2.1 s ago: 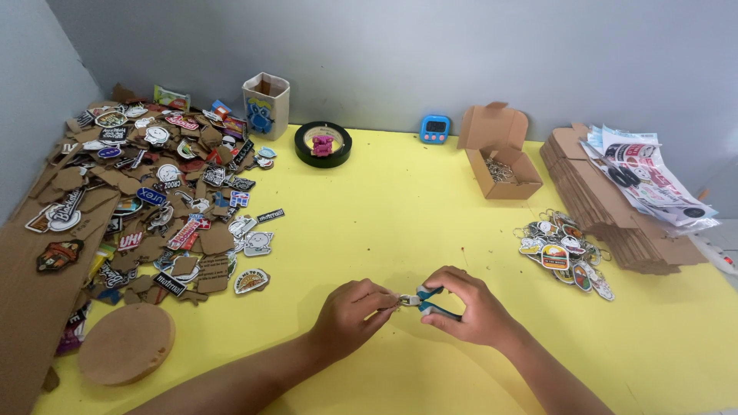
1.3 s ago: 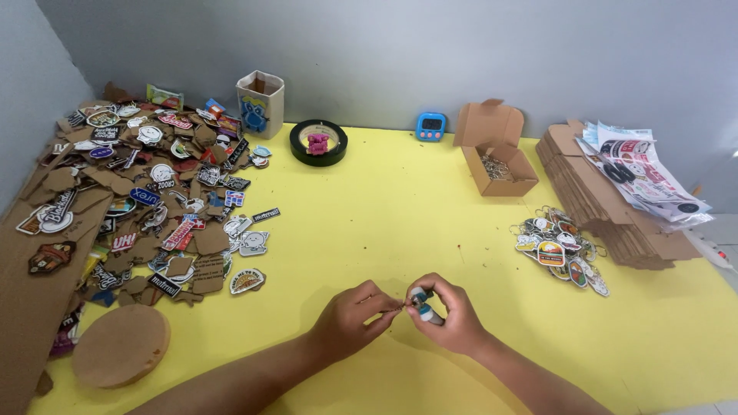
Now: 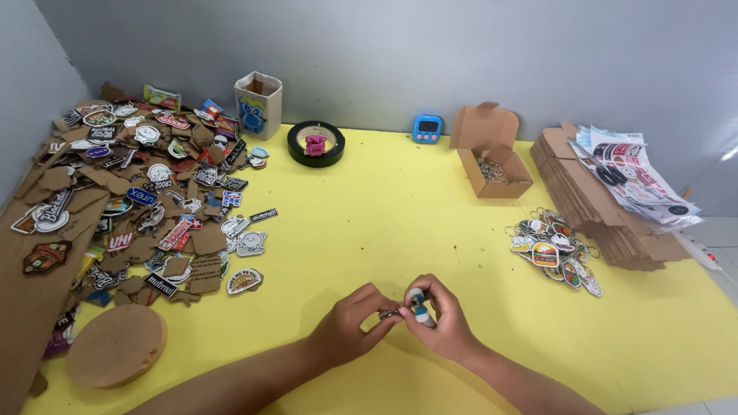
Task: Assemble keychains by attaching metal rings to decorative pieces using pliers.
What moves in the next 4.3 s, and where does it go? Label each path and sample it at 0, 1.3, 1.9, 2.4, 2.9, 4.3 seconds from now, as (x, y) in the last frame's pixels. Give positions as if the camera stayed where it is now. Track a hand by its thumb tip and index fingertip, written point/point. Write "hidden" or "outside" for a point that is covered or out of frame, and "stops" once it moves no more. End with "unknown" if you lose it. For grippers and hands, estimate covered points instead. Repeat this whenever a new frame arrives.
right hand: (404, 308)/(411, 301) (404, 310)/(403, 300) (406, 307)/(406, 300) (404, 313)/(405, 303) (402, 308)/(408, 299) (428, 313)/(412, 300)

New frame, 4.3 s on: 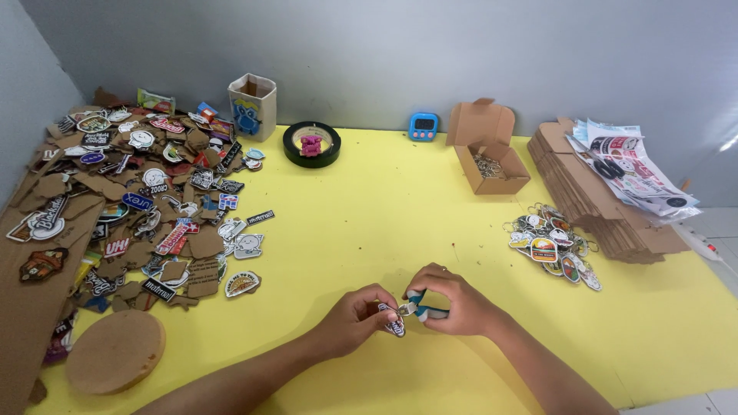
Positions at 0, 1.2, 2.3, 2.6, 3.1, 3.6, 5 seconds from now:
round purple-and-white keychain: (392, 320) (393, 328) (394, 330) (381, 306) (381, 304) (382, 307) (386, 311)
left hand: (395, 314)/(396, 314) (399, 321)/(398, 327) (399, 323)/(401, 327) (388, 307)/(386, 306) (384, 307)/(382, 305) (385, 308)/(383, 308) (387, 311)/(388, 310)
right hand: (426, 311)/(410, 298) (418, 306)/(418, 303) (419, 310)/(415, 303) (407, 310)/(412, 292) (402, 317)/(408, 294) stops

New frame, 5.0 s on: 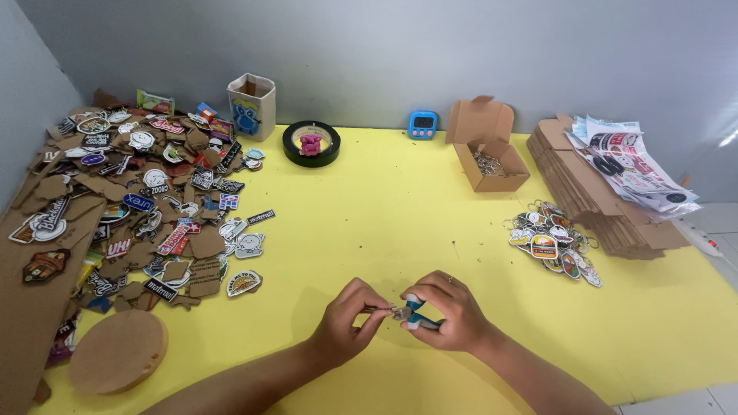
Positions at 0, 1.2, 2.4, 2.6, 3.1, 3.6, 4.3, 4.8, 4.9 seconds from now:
teal-handled pliers: (414, 314) (415, 307) (421, 274) (420, 273) (407, 281) stops
round purple-and-white keychain: (385, 311) (378, 308) (370, 283) (364, 277) (383, 298) (390, 300) (533, 242) (529, 232) (523, 235)
left hand: (386, 311)/(387, 310) (383, 308)/(382, 305) (373, 280)/(371, 284) (367, 271)/(365, 273) (386, 290)/(379, 296) (392, 301)/(371, 292) (372, 310)/(372, 296) (129, 236)/(117, 232) (112, 247)/(98, 236)
right hand: (402, 319)/(406, 298) (404, 311)/(408, 292) (425, 288)/(420, 262) (421, 282)/(424, 258) (399, 301)/(399, 304) (404, 275)/(405, 279) (537, 215)/(537, 217) (522, 231)/(522, 215) (508, 234)/(506, 224)

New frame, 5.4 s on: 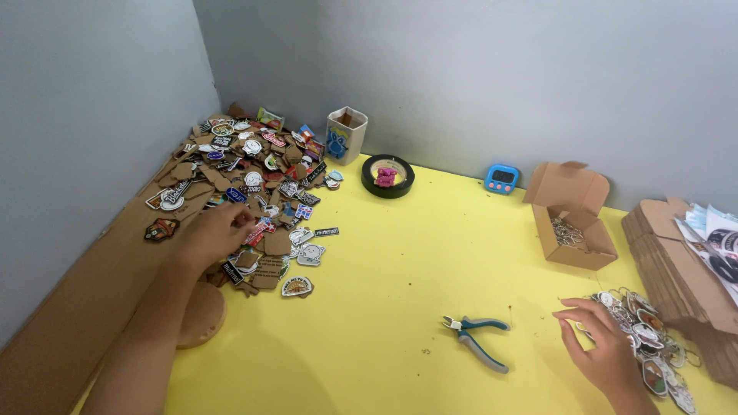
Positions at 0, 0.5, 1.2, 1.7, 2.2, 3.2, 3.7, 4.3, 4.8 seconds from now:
black decorative piece with white border: hidden hidden (271, 230) (416, 331) (429, 328) (414, 313) (419, 318) (429, 329) (434, 335)
red-headed pin: (510, 310) (510, 310) (510, 310) (510, 310) (510, 310) (510, 310) (514, 307) (466, 318) (441, 320)
green, blue and white decorative piece: (249, 219) (292, 273) stops
left hand: (251, 225)/(250, 224) (253, 278)/(263, 252) (294, 236)/(289, 220) (402, 346)/(411, 329) (422, 330)/(422, 307) (411, 310)/(403, 313) (415, 314)/(412, 311) (427, 321)/(424, 322) (432, 333)/(430, 331)
right hand: (564, 323)/(557, 316) (555, 326)/(547, 319) (553, 326)/(543, 319) (461, 347)/(462, 318) (436, 343)/(450, 349) (520, 308)/(523, 305) (521, 311)/(524, 311) (471, 327)/(472, 317) (447, 335)/(451, 335)

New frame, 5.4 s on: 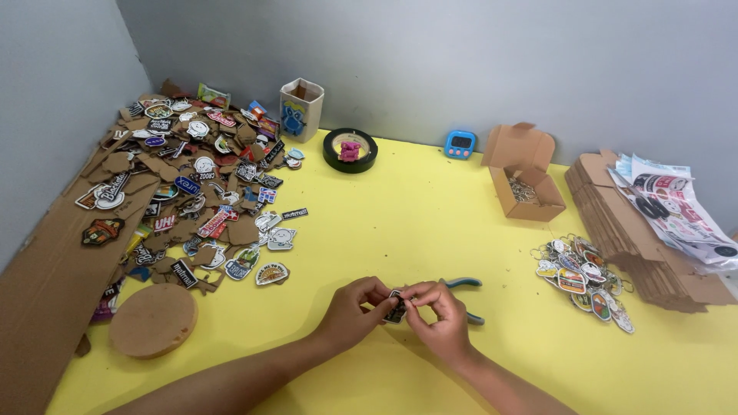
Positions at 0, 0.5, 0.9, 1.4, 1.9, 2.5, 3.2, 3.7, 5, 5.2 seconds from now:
red-headed pin: (400, 295) (399, 294) (401, 297) (400, 298) (401, 299) (404, 302) (409, 303) (413, 310) (417, 301) (417, 297)
right hand: (408, 303)/(416, 307) (405, 305)/(414, 311) (407, 304)/(416, 311) (405, 305)/(416, 315) (398, 306)/(407, 316) (395, 308)/(401, 308) (402, 302)/(405, 300) (409, 310)/(407, 307) (408, 288)/(413, 290) (408, 291)/(413, 293)

